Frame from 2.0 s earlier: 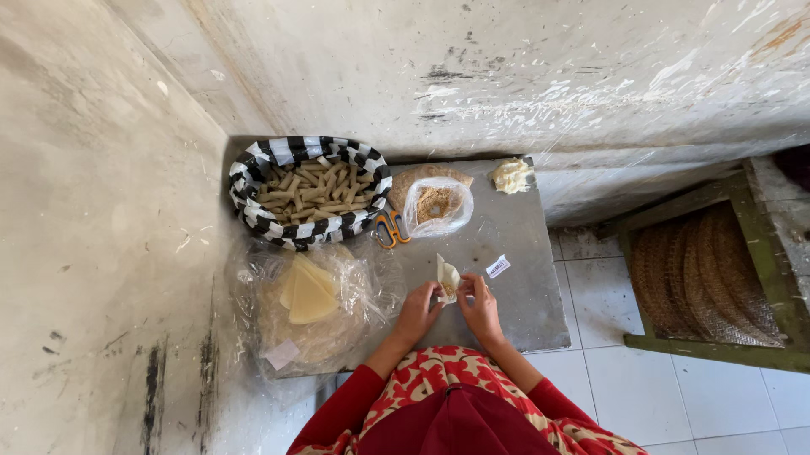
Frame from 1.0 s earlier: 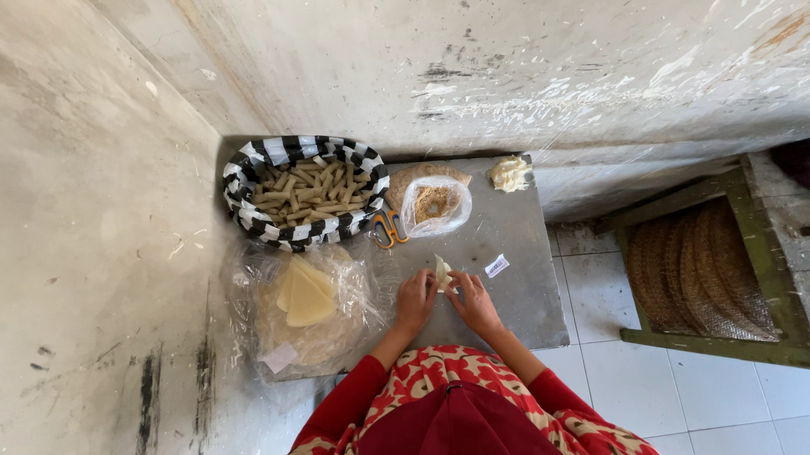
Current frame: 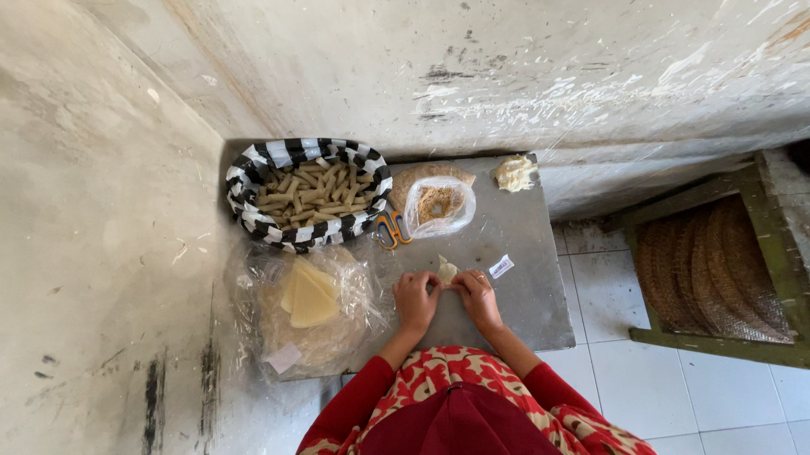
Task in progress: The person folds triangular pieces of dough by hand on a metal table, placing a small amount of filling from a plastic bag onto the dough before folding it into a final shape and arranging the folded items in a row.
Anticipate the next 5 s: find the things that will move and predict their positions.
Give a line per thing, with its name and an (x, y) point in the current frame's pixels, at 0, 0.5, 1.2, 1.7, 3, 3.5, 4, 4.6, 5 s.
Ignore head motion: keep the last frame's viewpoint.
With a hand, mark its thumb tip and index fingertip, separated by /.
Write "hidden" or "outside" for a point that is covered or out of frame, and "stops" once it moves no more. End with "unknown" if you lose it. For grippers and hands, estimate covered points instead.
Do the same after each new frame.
small rolled dough wrapper: (447, 277) (446, 271) (444, 271) (435, 257) hidden hidden hidden hidden hidden
stack of triangular dough wrappers: (310, 294) (310, 294) (310, 294) (310, 294) (286, 286) (353, 235) (409, 307) (266, 304) (420, 282)
small white printed label: (501, 267) (501, 267) (501, 267) (501, 267) (501, 267) (501, 267) (501, 267) (452, 267) (419, 266)
left hand: (441, 285)/(436, 281) (437, 274)/(432, 271) (437, 272)/(430, 270) (428, 273)/(423, 262) (312, 296)/(270, 288) (280, 306)/(276, 292) (392, 300)/(400, 291) (252, 304)/(244, 297) (395, 284)/(397, 287)
right hand: (454, 285)/(457, 279) (456, 273)/(460, 267) (455, 271)/(452, 265) (450, 263)/(440, 235) (305, 290)/(302, 261) (364, 236)/(370, 221) (422, 289)/(418, 270) (456, 268)/(458, 262) (472, 258)/(464, 251)

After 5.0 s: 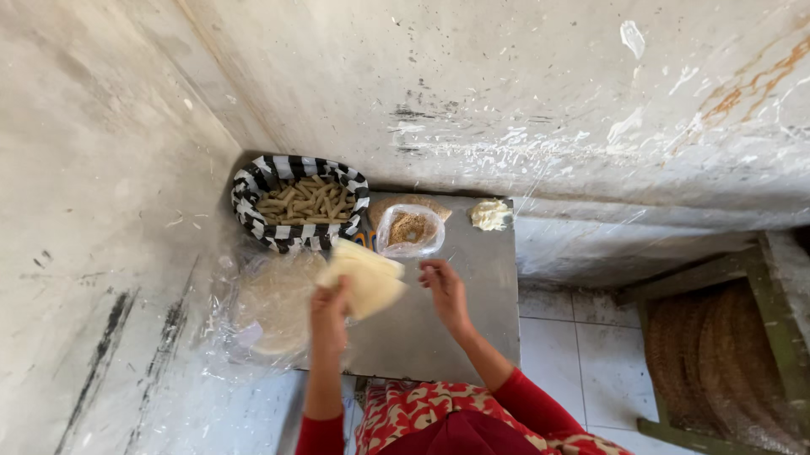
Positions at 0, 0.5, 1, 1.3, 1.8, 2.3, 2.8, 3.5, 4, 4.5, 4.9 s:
stack of triangular dough wrappers: (364, 278) (416, 286) (397, 287) (401, 285) (405, 290) (406, 291) (407, 290) (416, 288) (413, 289) (415, 293) (402, 295)
small white printed label: (392, 281) (362, 278) stops
left hand: (345, 278)/(348, 282) (403, 286)/(407, 277) (387, 284)/(389, 277) (389, 282)/(392, 279) (396, 285)/(400, 279) (396, 286)/(399, 281) (396, 285)/(400, 280) (404, 286)/(410, 280) (402, 288)/(408, 282) (404, 290)/(414, 287) (394, 292)/(397, 288)
right hand: (426, 271)/(421, 265) (439, 294)/(446, 283) (464, 282)/(466, 278) (474, 277)/(475, 276) (466, 283)/(467, 281) (460, 275)/(462, 272) (464, 283)/(465, 279) (434, 293)/(439, 289) (429, 298)/(434, 284) (432, 292)/(433, 287) (460, 289)/(462, 290)

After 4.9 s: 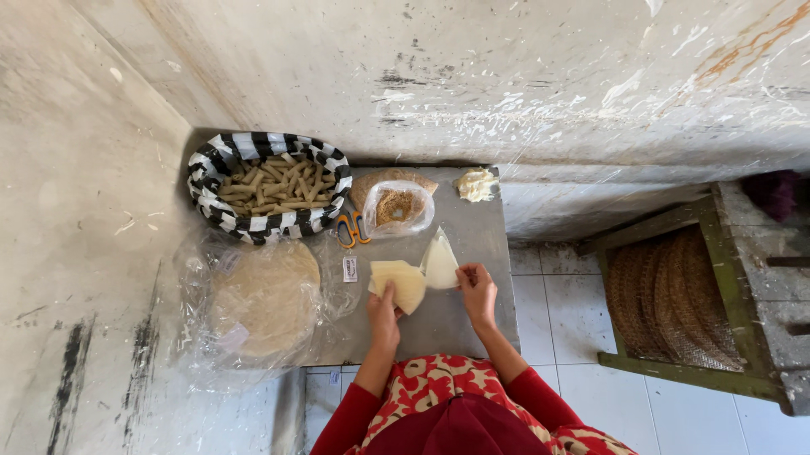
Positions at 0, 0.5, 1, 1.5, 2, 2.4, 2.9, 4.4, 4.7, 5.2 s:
stack of triangular dough wrappers: (397, 283) (396, 282) (413, 282) (414, 283) (412, 280) (410, 275) (386, 274) (389, 281) (406, 281) (407, 285)
triangular dough wrapper: hidden hidden hidden hidden (429, 283) (434, 281) (451, 283) hidden hidden hidden
left hand: (389, 281)/(390, 275) (386, 279)/(385, 271) (407, 282)/(410, 277) (407, 282)/(409, 274) (406, 281)/(406, 273) (416, 292)/(405, 268) (390, 289)/(380, 272) (387, 291)/(382, 279) (401, 289)/(401, 280) (397, 291)/(405, 286)
right hand: (458, 271)/(460, 272) (458, 283)/(465, 278) (434, 288)/(439, 277) (436, 288)/(442, 284) (448, 275)/(446, 274) (452, 273)/(448, 270) (469, 286)/(469, 283) (464, 298)/(465, 298) (464, 293)/(473, 284) (448, 300)/(454, 299)

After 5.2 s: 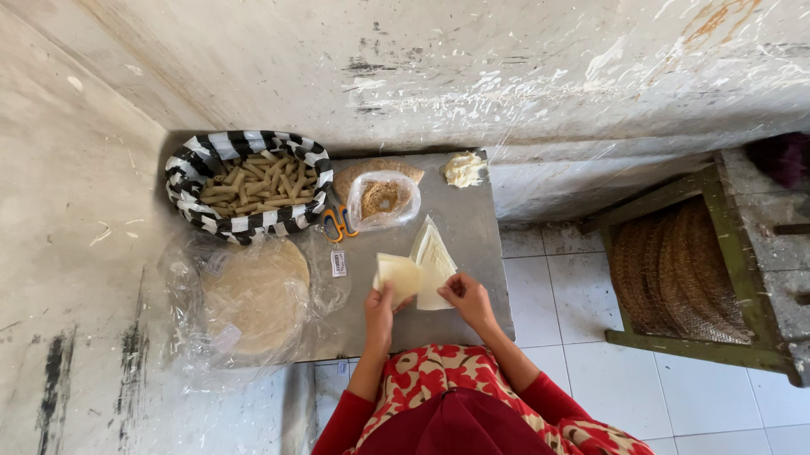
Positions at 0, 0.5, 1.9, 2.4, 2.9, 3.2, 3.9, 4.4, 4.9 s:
stack of triangular dough wrappers: (399, 277) (382, 276) (387, 291) (385, 296) (400, 317) (397, 319) (382, 298) (381, 288) (393, 286)
left hand: (388, 283)/(397, 278) (371, 280)/(378, 273) (373, 300)/(378, 288) (369, 302)/(377, 292) (384, 318)/(397, 313) (380, 320)/(394, 315) (360, 301)/(376, 295) (358, 292)/(372, 283) (370, 289)/(386, 283)
right hand: (440, 289)/(447, 288) (457, 292)/(459, 291) (445, 327)/(447, 322) (444, 326)/(444, 322) (431, 321)/(435, 313) (421, 321)/(424, 316) (450, 300)/(451, 295) (468, 298)/(468, 292) (468, 300)/(472, 297)

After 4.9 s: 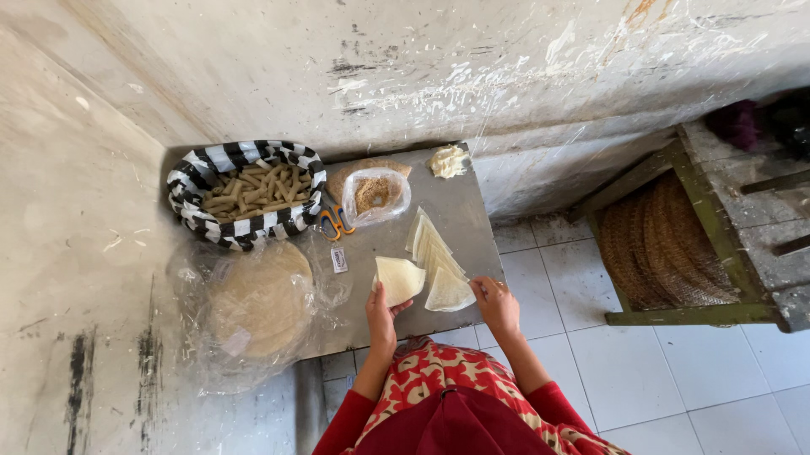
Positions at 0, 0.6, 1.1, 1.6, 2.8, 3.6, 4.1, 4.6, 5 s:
stack of triangular dough wrappers: (399, 279) (417, 284) (424, 290) (390, 278) (422, 286) (378, 280) (383, 269) stops
left hand: (377, 284)/(392, 278) (396, 286)/(412, 280) (404, 288)/(417, 286) (372, 285)/(385, 277) (401, 285)/(417, 282) (362, 289)/(351, 277) (368, 279)/(354, 265) stops
right hand: (472, 286)/(476, 283) (442, 288)/(445, 280) (456, 306)/(452, 300) (475, 300)/(473, 294) (449, 288)/(449, 280) (469, 240)/(469, 236) (465, 213)/(458, 191) (482, 184)/(446, 166) (502, 171)/(474, 148)

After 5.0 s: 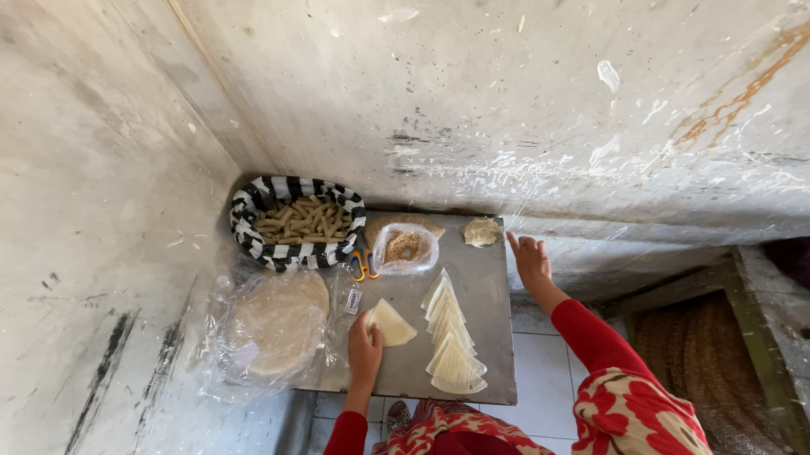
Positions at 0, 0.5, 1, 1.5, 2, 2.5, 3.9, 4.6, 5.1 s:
left hand: (374, 326)/(365, 311) (378, 327)/(368, 311) (387, 337)/(381, 323) (474, 376)/(434, 332) (475, 369)/(432, 328) (475, 369)/(433, 329) (473, 369)/(429, 327) stops
right hand: (528, 253)/(504, 226) (520, 253)/(495, 232) (509, 289)/(500, 284) (487, 333)/(464, 350) (484, 364)/(461, 345) (498, 364)/(463, 340) (455, 337)/(465, 322) (452, 354)/(456, 332) (451, 335)/(461, 313)

